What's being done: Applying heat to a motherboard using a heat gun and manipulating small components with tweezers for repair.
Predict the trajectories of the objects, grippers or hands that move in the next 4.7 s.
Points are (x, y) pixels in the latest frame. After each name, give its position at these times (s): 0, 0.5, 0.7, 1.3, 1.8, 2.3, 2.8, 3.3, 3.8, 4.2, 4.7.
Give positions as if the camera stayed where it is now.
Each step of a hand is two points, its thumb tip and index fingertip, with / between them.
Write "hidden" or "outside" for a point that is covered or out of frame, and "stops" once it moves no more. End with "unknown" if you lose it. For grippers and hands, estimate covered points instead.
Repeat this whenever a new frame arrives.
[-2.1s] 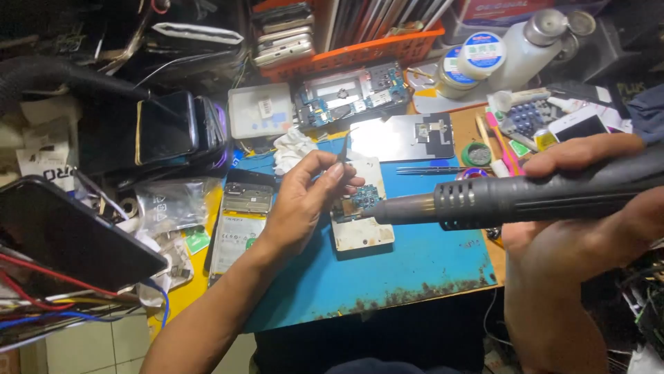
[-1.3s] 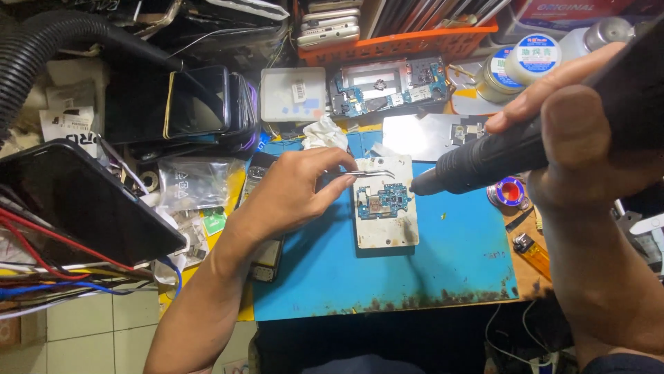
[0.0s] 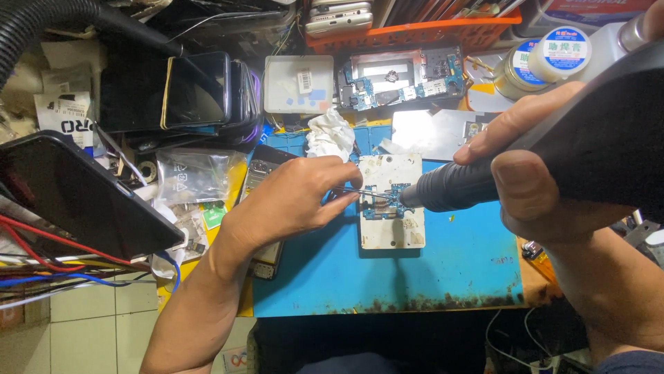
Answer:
left hand: (354, 200)/(354, 190) (356, 201)/(354, 189) (355, 201)/(353, 191) (356, 202)/(354, 191) (359, 195)/(351, 192) (358, 194)/(342, 196) (357, 196)/(343, 198) (356, 197)/(339, 203) (358, 202)/(344, 194) (359, 205)/(348, 198) (357, 208)/(365, 194)
right hand: (496, 147)/(471, 152) (503, 146)/(476, 150) (497, 147)/(476, 150) (499, 150)/(471, 150) (498, 151)/(474, 146) (486, 156)/(469, 152) (490, 156)/(474, 149) (488, 155)/(473, 148) (492, 154)/(479, 140) (489, 152)/(470, 148) (490, 152)/(475, 147)

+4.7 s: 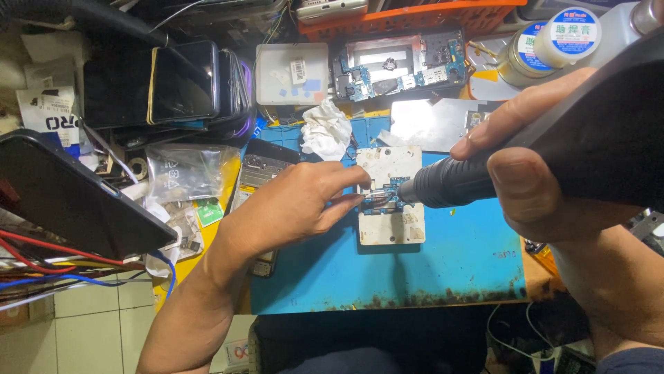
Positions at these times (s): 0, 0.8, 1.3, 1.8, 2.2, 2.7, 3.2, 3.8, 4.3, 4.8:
left hand: (355, 204)/(363, 188) (351, 204)/(379, 193) (348, 202)/(381, 196) (350, 208)/(366, 193) (356, 201)/(345, 201) (357, 199)/(344, 202) (352, 205)/(349, 194) (357, 200)/(342, 194) (359, 201)/(348, 190) (357, 202)/(355, 188)

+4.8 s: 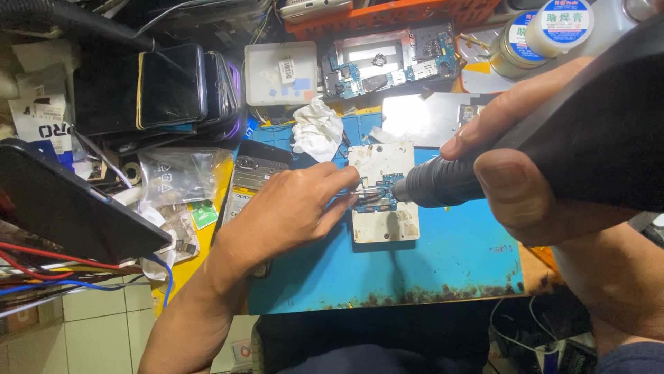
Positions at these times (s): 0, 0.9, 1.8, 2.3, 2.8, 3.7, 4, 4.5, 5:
right hand: (479, 145)/(461, 144) (485, 144)/(472, 130) (480, 148)/(468, 133) (477, 145)/(464, 143) (492, 141)/(479, 126) (493, 145)/(477, 126) (500, 140)/(483, 127) (490, 149)/(474, 132) (485, 148)/(471, 130)

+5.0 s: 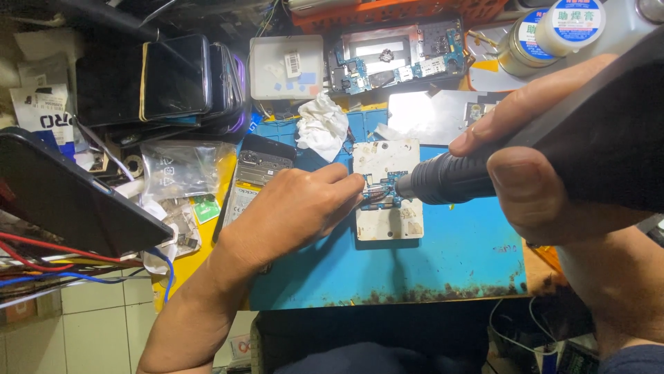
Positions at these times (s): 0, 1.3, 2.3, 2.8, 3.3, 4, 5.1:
right hand: (497, 145)/(481, 126) (485, 143)/(470, 132) (492, 143)/(476, 124) (475, 151)/(462, 136) (484, 144)/(470, 129) (477, 154)/(463, 136) (487, 144)/(471, 128)

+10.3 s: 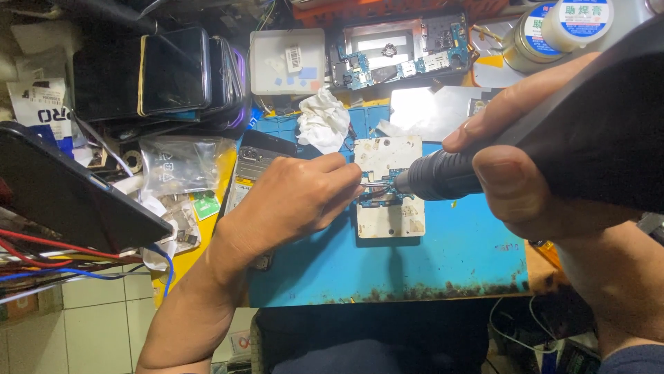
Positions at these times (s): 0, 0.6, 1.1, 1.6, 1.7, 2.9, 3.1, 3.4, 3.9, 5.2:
black hot air gun: (548, 135) (546, 136) (546, 136) (551, 133) (552, 133) (549, 134) (549, 134) (549, 133) (549, 132) outside
curved metal tweezers: (362, 185) (362, 185) (361, 184) (360, 185) (360, 184) (358, 185) (358, 185) (359, 185) (358, 185) (372, 144)
left hand: (355, 189)/(339, 186) (357, 189)/(339, 186) (356, 189)/(340, 186) (359, 191)/(344, 184) (360, 191)/(345, 185) (358, 191)/(342, 185) (359, 192)/(343, 186) (358, 192)/(342, 185) (358, 191)/(342, 185) (373, 156)/(358, 153)
right hand: (482, 141)/(472, 126) (475, 143)/(467, 136) (478, 145)/(467, 130) (490, 140)/(479, 125) (491, 141)/(481, 122) (485, 141)/(476, 123) (485, 144)/(477, 125) (485, 137)/(474, 125) (488, 138)/(477, 123) outside

